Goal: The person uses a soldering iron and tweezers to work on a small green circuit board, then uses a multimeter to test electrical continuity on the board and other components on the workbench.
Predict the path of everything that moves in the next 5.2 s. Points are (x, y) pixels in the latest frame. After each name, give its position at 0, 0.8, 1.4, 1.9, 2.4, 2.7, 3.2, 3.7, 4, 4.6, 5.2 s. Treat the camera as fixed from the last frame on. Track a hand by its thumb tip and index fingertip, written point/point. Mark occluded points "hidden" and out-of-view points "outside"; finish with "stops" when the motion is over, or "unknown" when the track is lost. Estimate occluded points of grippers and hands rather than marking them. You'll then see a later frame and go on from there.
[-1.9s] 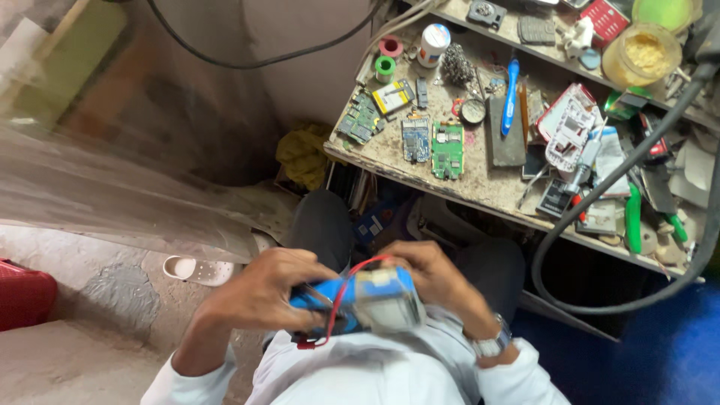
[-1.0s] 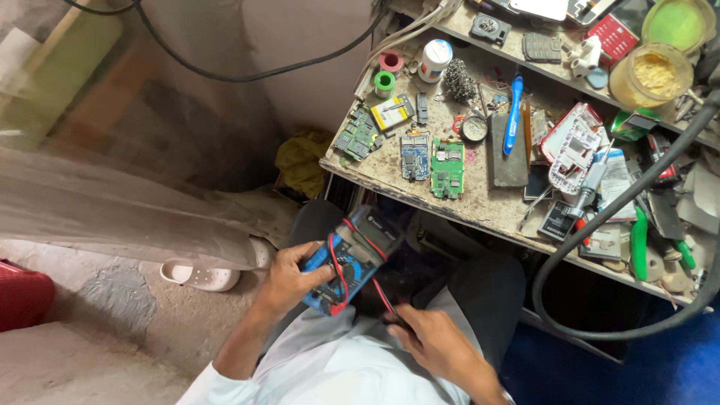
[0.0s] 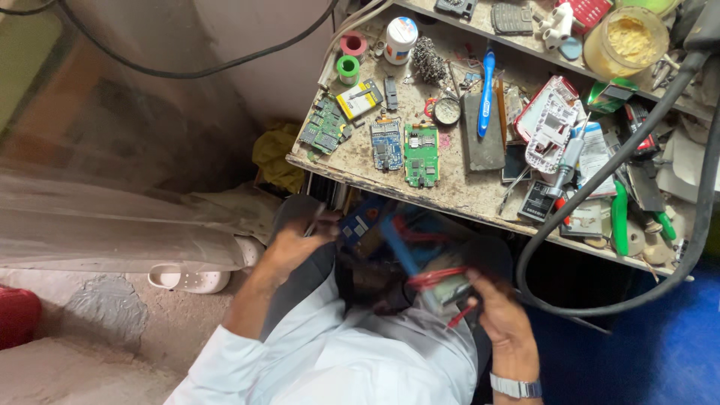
blue multimeter with red and black leads: (431, 261) (440, 218) (436, 222) hidden hidden hidden hidden hidden hidden hidden hidden
metal tweezers: (314, 222) (289, 240) (280, 178) (318, 145) (328, 151) stops
left hand: (333, 234)/(336, 214) (308, 236)/(328, 232) (255, 161)/(296, 174) (342, 156)/(339, 138) (346, 161)/(345, 145) stops
right hand: (465, 267)/(454, 266) (459, 180)/(457, 174) (446, 230)/(472, 206) (458, 259)/(477, 240) (460, 255)/(476, 243) (461, 254)/(476, 242) (462, 254)/(475, 241) (462, 254)/(476, 242) (463, 258)/(475, 246) (459, 265)/(469, 255) (460, 266)/(468, 257)

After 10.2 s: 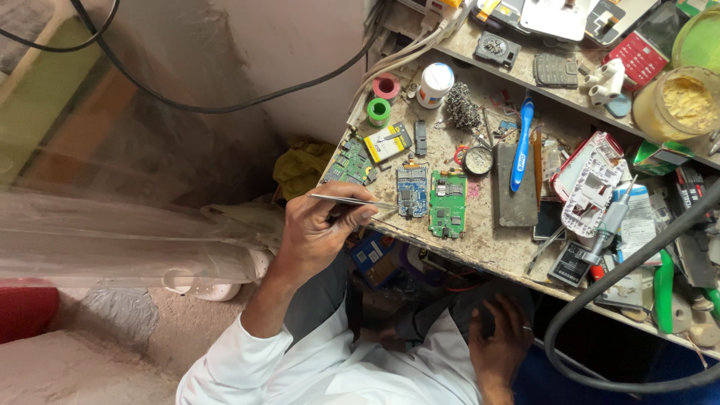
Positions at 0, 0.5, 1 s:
metal tweezers: (351, 200) (351, 198) (333, 194)
right hand: (476, 314)/(487, 304) (474, 316)/(486, 306) outside/(501, 391)

